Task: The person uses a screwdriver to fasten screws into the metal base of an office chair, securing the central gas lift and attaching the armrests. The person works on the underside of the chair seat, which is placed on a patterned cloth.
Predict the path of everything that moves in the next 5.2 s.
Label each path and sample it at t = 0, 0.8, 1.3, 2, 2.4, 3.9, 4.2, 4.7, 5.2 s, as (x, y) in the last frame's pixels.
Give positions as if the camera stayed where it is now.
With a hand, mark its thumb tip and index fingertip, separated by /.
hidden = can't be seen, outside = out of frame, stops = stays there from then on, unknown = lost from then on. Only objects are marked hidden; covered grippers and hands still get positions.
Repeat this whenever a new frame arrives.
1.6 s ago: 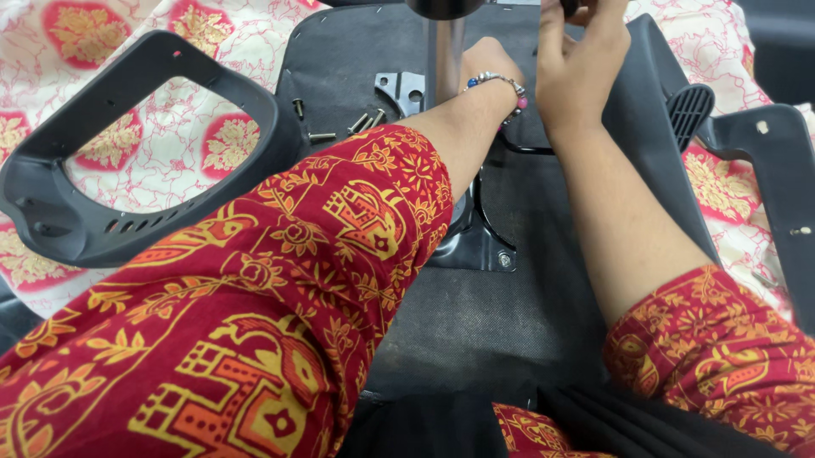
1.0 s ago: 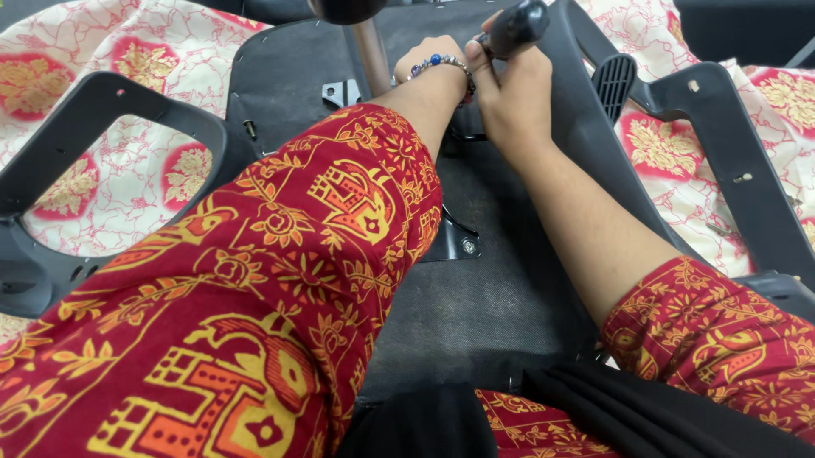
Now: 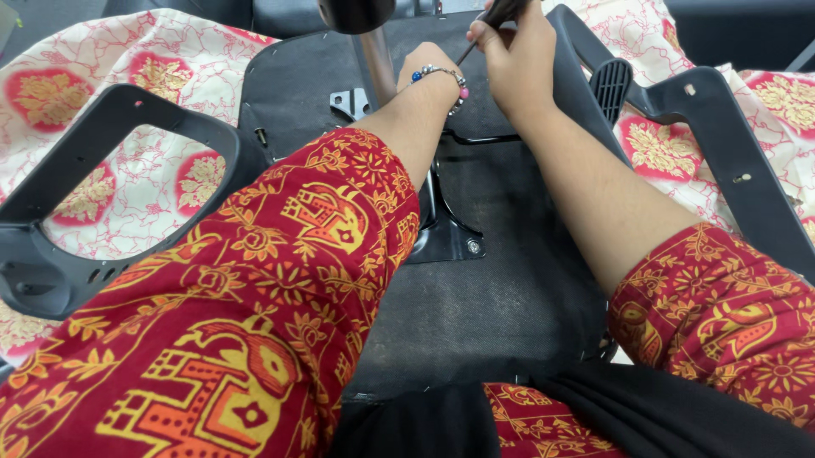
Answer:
black-handled screwdriver: (494, 17) (484, 11) (453, 13) (507, 33) (536, 183) (603, 242) (564, 229) (567, 206) (568, 202)
black plastic loop armrest: (586, 127) (586, 127) (586, 127) (586, 127) (586, 127) (586, 127) (586, 127) (580, 150) (580, 150)
left hand: (459, 80)/(445, 78) (453, 74)/(419, 66) (461, 58)/(417, 59) (484, 67)/(453, 50) (458, 121)/(467, 111) (541, 257)/(534, 209) (526, 230)/(525, 218) (539, 201)/(522, 211) (527, 199)/(521, 206)
right hand: (477, 23)/(493, 8) (464, 26)/(482, 1) (428, 25)/outside (465, 30)/(492, 34) (496, 169)/(509, 152) (563, 225)/(566, 205) (538, 252)/(544, 192) (591, 158)/(624, 126) (566, 182)/(589, 163)

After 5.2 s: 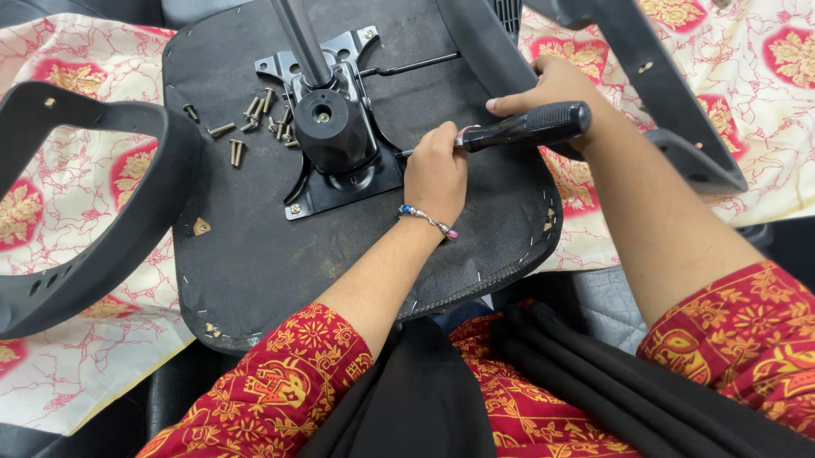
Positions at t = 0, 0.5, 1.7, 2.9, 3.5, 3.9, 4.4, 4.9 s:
black-handled screwdriver: (502, 134) (501, 138) (497, 141) (492, 144) (490, 148) stops
black plastic loop armrest: (497, 61) (560, 47) (537, 78) (539, 90) stops
silver screw: hidden hidden hidden hidden hidden (660, 96) (647, 104) (634, 111)
right hand: (497, 111)/(520, 89) (538, 75)/(568, 36) (544, 103)/(569, 97) (631, 120)/(641, 93) (664, 98)/(652, 92) (677, 91)/(667, 81) (642, 99)/(640, 87) (642, 108)/(638, 94)

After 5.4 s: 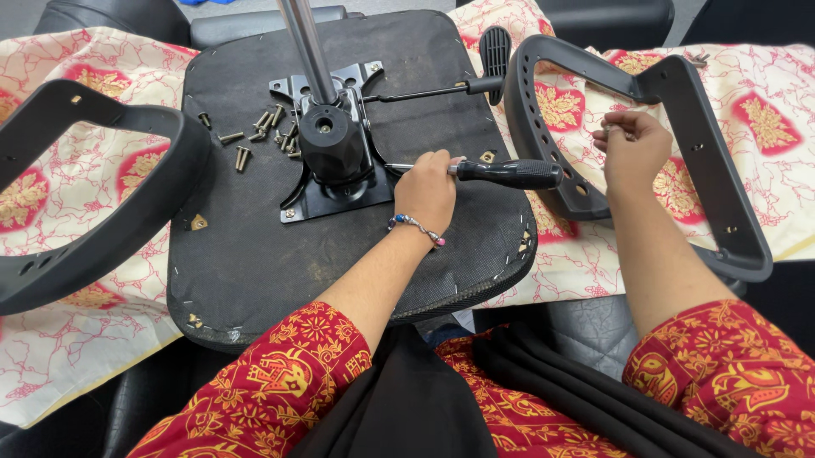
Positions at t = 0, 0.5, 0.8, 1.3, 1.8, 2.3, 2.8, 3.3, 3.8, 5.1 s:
black-handled screwdriver: (480, 172) (466, 192) (479, 200) (486, 220) (472, 188) (555, 162) (639, 127) (587, 138) (674, 142) (635, 173)
silver screw: (607, 129) (489, 168) (482, 174) (488, 177) (461, 148) (453, 146) (458, 152) (456, 154) (479, 174) (512, 211)
left hand: (455, 162)/(445, 174) (463, 156)/(460, 157) (471, 172)/(479, 158) (481, 185)/(486, 176) (462, 151)/(463, 147) (455, 148)/(451, 144) (459, 156)/(458, 152) (460, 161)/(450, 151) (481, 174)/(477, 172) (510, 213)/(517, 203)
right hand: (613, 122)/(607, 116) (494, 168)/(496, 147) (488, 171)/(487, 154) (494, 172)/(493, 163) (453, 212)/(479, 165) (565, 148)/(536, 150) (616, 116)/(635, 108) (547, 168)/(601, 111) (629, 141)/(672, 123) (598, 186)/(659, 164)

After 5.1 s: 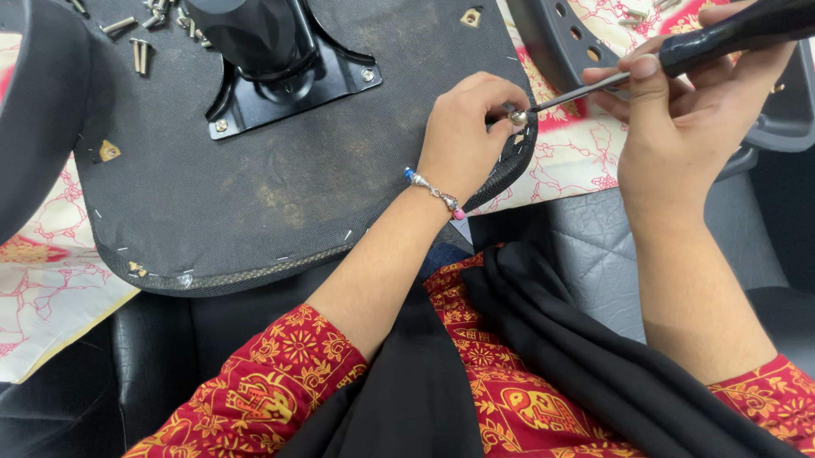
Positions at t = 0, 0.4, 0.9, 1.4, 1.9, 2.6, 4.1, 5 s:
black-handled screwdriver: (694, 48) (695, 50) (702, 44) (718, 32) (741, 29) (709, 23) (692, 47) (677, 50)
silver screw: (516, 117) (522, 122) (525, 121) (533, 121) (534, 137) (530, 154) (525, 136) (520, 133)
left hand: (512, 120)/(522, 106) (521, 124)/(522, 116) (527, 124)/(521, 120) (534, 116)/(531, 111) (525, 140)/(535, 124) (526, 157)/(530, 141) (520, 133)/(522, 135) (523, 130)/(519, 127)
right hand: (637, 73)/(732, 30) (638, 80)/(723, 35) (641, 82)/(737, 16) (652, 52)/(749, 4) (677, 45)/(763, 8) (639, 44)/outside (640, 75)/(720, 22) (618, 68)/(714, 6)

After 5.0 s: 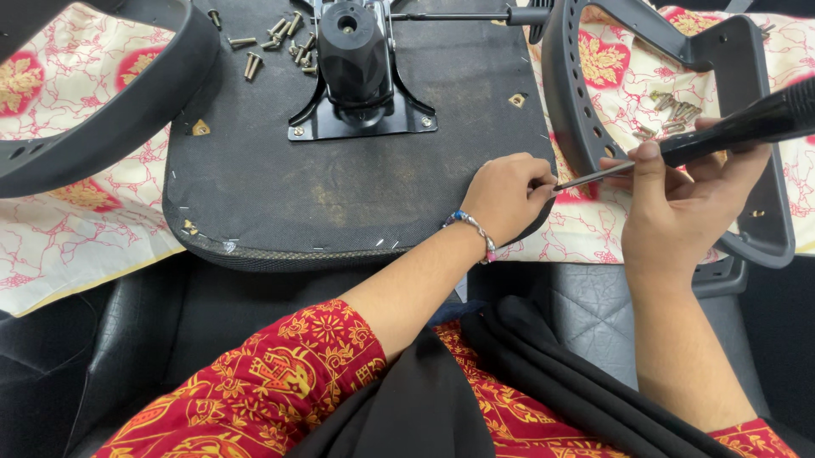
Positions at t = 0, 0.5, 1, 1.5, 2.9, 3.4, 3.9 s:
black-handled screwdriver: (690, 146) (680, 132) (677, 130) (679, 117) (670, 113) (668, 116) (653, 114)
right hand: (643, 150)/(721, 121) (621, 148)/(691, 126) (619, 155)/(702, 114) (619, 137)/(686, 101) (639, 124)/(667, 100) (622, 134)/(670, 88) (599, 119)/(641, 97)

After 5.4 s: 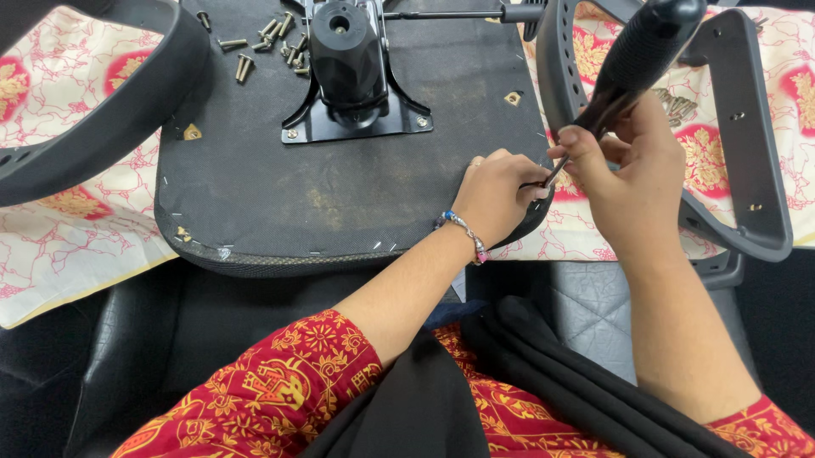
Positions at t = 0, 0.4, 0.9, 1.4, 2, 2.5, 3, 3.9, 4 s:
black-handled screwdriver: (609, 104) (635, 90) (647, 124) (639, 102) (605, 92) (617, 108) (633, 114) (618, 106) (625, 107)
left hand: (545, 189)/(549, 179) (548, 192)/(544, 184) (551, 194)/(542, 182) (555, 204)/(540, 180) (545, 191)/(543, 184) (543, 186)/(543, 179) (552, 204)/(541, 184) (546, 193)/(548, 182) (543, 191)/(547, 181)
right hand: (571, 133)/(590, 111) (601, 94)/(599, 89) (595, 119)/(609, 111) (598, 117)/(600, 114) (581, 122)/(574, 110) (607, 122)/(578, 102) (588, 118)/(590, 129) (573, 112)/(580, 112) (573, 102)/(564, 122)

